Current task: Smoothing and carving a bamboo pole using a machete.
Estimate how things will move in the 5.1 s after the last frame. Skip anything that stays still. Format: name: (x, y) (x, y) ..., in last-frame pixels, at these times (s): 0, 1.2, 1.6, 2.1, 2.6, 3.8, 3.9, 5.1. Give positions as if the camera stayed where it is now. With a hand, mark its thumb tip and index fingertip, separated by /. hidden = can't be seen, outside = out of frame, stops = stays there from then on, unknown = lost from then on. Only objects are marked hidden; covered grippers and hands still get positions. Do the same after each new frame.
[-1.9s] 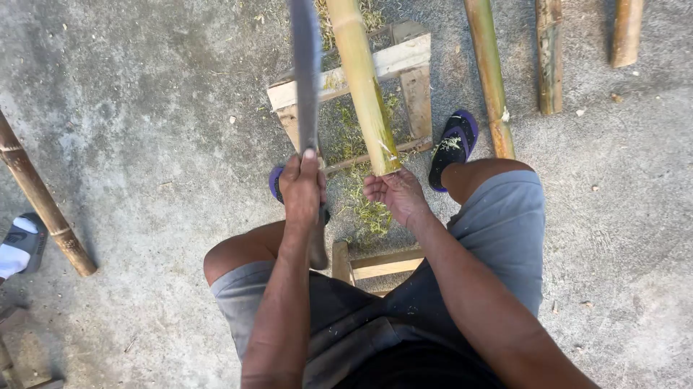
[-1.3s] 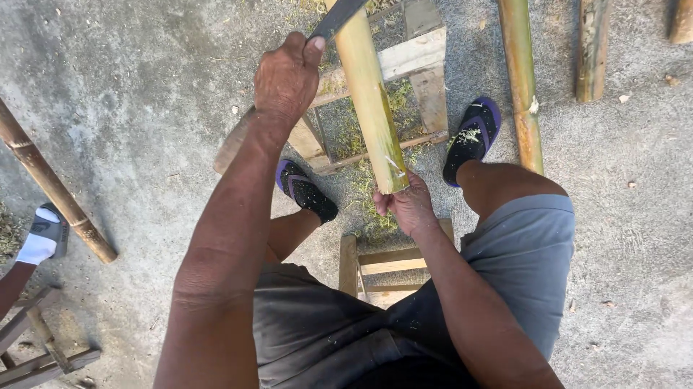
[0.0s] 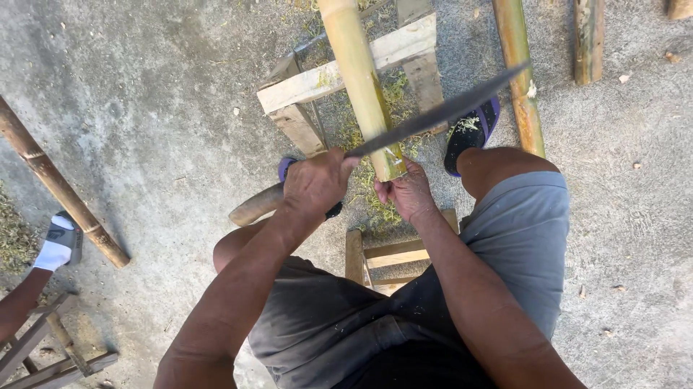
machete with wooden handle: (381, 142) (353, 90) (331, 56) (370, 128) (368, 99) (358, 120) (360, 110) (378, 108)
left hand: (356, 156)/(336, 165) (341, 108)/(320, 118) (325, 71)/(308, 84) (356, 146)/(338, 155) (352, 117)/(331, 129) (343, 136)/(326, 146) (345, 133)/(326, 140) (355, 128)/(342, 138)

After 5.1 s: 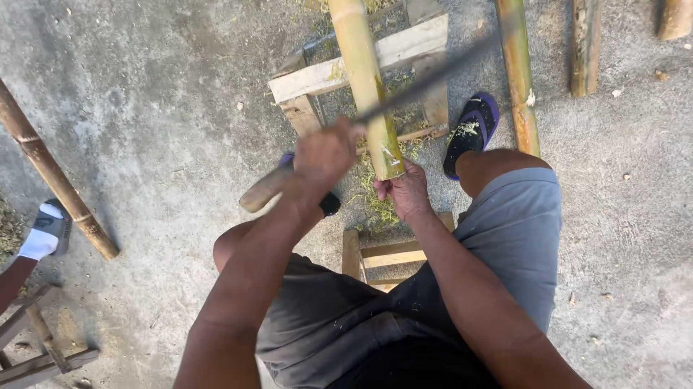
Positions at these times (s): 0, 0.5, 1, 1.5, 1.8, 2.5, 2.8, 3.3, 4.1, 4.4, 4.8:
machete with wooden handle: (379, 110) (381, 97) (372, 88) (339, 28) (386, 123) (386, 147) (358, 60) (393, 149) (390, 133) outside (376, 114)
pale scraped bamboo pole: (366, 84) (362, 74) (368, 83) (365, 85) (367, 85) (367, 84) (368, 82) (368, 78) (369, 74) (365, 72) (369, 68)
left hand: (357, 128)/(342, 138) (358, 124)/(340, 135) (362, 104)/(342, 113) (334, 49)/(317, 64) (360, 143)/(343, 153) (365, 161)/(349, 168) (349, 75)/(332, 85) (371, 166)/(353, 173) (366, 146)/(347, 153) (323, 19)/(305, 30) (361, 135)/(342, 142)

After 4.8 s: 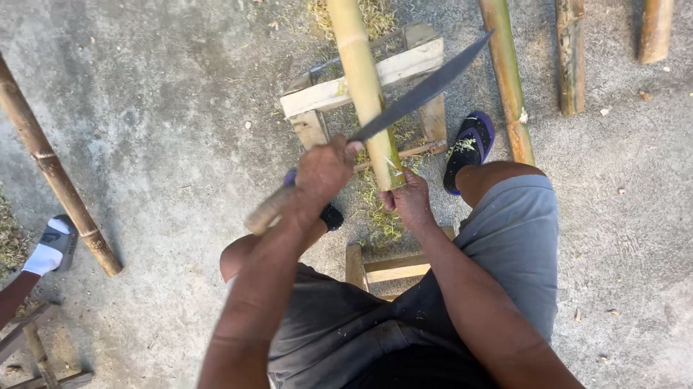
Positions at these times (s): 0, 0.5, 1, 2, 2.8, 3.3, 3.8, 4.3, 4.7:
machete with wooden handle: (371, 129) (320, 143) (315, 152) (357, 120) (372, 147) (387, 162) (372, 144) (393, 161) (366, 149)
pale scraped bamboo pole: (365, 89) (374, 80) (354, 89) (367, 118) (367, 119) (365, 113) (363, 118) (363, 107) (357, 112)
left hand: (358, 147)/(340, 155) (324, 177)/(328, 193) (326, 181)/(333, 195) (349, 140)/(335, 152) (365, 167)/(352, 177) (368, 176)/(351, 184) (364, 166)/(351, 174) (371, 180)/(360, 191) (360, 169)/(349, 177)
right hand: (386, 179)/(382, 175) (394, 176)/(385, 172) (380, 181)/(361, 178) (384, 187)/(371, 179) (381, 183)/(377, 181) (381, 181)/(378, 183) (380, 186)/(376, 178) (377, 181)/(374, 177) (401, 181)/(381, 174)

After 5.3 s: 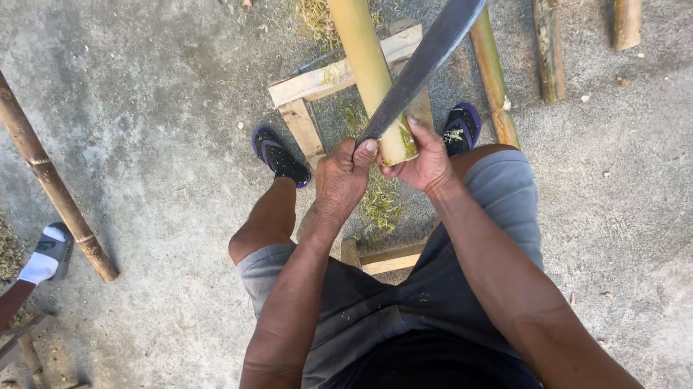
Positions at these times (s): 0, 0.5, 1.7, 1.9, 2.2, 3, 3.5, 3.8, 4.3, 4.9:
machete with wooden handle: (382, 119) (369, 95) (388, 109) (370, 103) (396, 117) (406, 116) (406, 119) (394, 113) (415, 124) (402, 110)
pale scraped bamboo pole: (369, 71) (364, 50) (360, 62) (357, 66) (360, 62) (366, 69) (365, 72) stops
left hand: (371, 142)/(359, 159) (353, 119)/(341, 133) (358, 139)/(340, 153) (357, 144)/(343, 153) (358, 141)/(344, 154) (365, 143)/(350, 151) (363, 144)/(350, 154) (361, 138)/(350, 148) (375, 156)/(356, 165) (357, 134)/(345, 141)
right hand: (416, 116)/(386, 125) (401, 76)/(354, 66) (391, 74)/(348, 79) (386, 79)/(345, 76) (391, 74)/(348, 75) (398, 79)/(353, 88) stops

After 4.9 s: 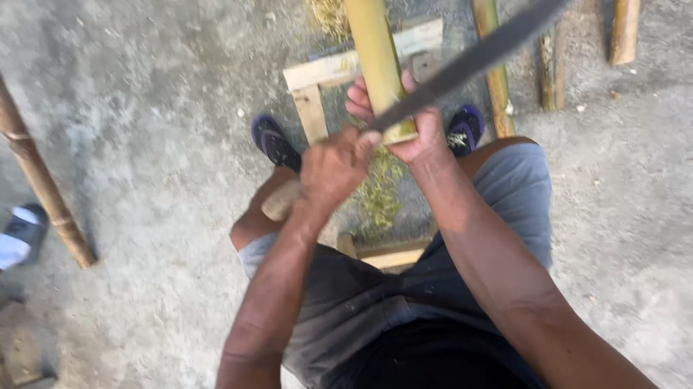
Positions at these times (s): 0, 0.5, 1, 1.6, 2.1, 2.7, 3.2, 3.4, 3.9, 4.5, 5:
machete with wooden handle: (414, 102) (428, 112) (371, 116) (410, 140) (411, 146) (381, 115) (392, 127) (415, 144) (383, 112) (414, 134) (410, 127)
pale scraped bamboo pole: (380, 63) (385, 62) (377, 72) (376, 84) (378, 89) (380, 96) (382, 94) (378, 89) (375, 82) (378, 87) (382, 81)
left hand: (368, 122)/(353, 129) (385, 144)/(363, 154) (360, 145)/(351, 157) (379, 151)/(365, 160) (387, 162)/(373, 163) (376, 135)/(360, 150) (381, 154)/(367, 162) (389, 160)/(377, 151) (364, 136)/(352, 147) (384, 142)/(366, 152) (381, 146)/(368, 155)
right hand: (412, 72)/(368, 71) (416, 62)/(372, 62) (403, 97)/(385, 106) (402, 134)/(387, 127) (409, 128)/(384, 132) (413, 130)/(386, 133) (413, 129)/(388, 131) (410, 127)/(384, 130) (406, 125)/(380, 130) (406, 125)/(383, 127) (406, 126)/(392, 127)

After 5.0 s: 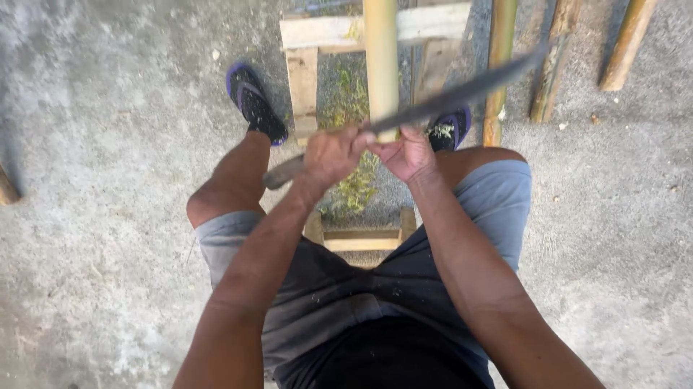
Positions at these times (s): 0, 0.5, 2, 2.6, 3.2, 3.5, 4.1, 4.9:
machete with wooden handle: (403, 118) (402, 113) (397, 111) (392, 114) (377, 100) (369, 88) (384, 100) (372, 92)
left hand: (371, 133)/(353, 139) (369, 138)/(357, 139) (369, 139)/(355, 137) (365, 139)/(351, 147) (364, 126)/(350, 138) (359, 109)/(341, 120) (364, 114)/(348, 118) (361, 110)/(342, 119)

